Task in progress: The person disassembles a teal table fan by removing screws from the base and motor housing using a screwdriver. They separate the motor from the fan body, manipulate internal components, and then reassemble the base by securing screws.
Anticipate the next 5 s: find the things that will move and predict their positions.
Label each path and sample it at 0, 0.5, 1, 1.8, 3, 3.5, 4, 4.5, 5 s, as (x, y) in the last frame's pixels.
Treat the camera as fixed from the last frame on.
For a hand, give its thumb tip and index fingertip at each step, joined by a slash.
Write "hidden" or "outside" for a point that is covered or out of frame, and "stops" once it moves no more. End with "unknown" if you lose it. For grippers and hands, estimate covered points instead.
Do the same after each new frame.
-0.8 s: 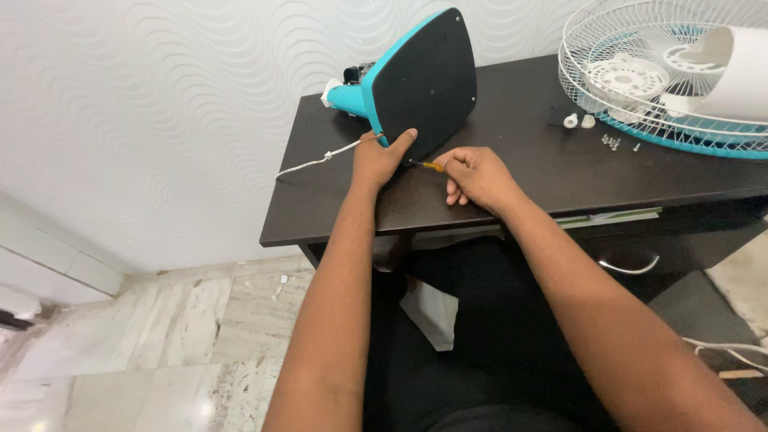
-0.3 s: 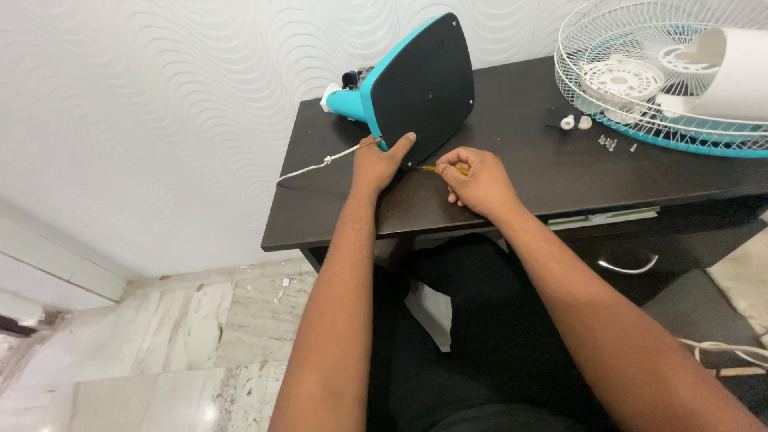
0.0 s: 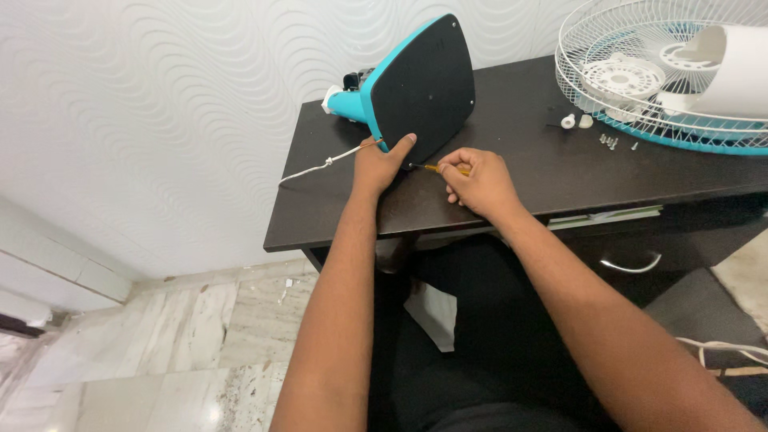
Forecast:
right hand: (442, 166)/(439, 170) (440, 170)/(439, 171) (432, 180)/(432, 168) (423, 181)/(430, 174) (429, 163)/(445, 169) stops

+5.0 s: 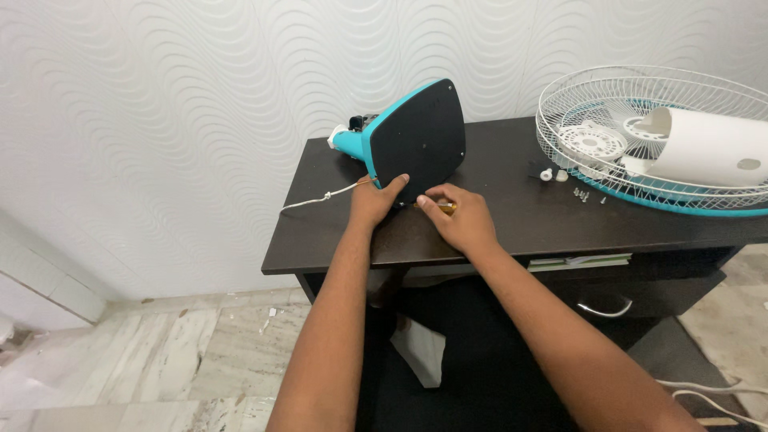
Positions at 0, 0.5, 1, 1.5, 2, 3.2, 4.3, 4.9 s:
small silver screw: (402, 204) (401, 204) (401, 204) (402, 204) (402, 202) (403, 201) hidden (430, 188)
right hand: (423, 198)/(430, 205) (418, 205)/(420, 204) (426, 214)/(426, 208) (424, 200)/(423, 203) (422, 219)/(418, 206) (441, 210)/(435, 204) (400, 208)/(409, 204) (428, 191)/(429, 187)

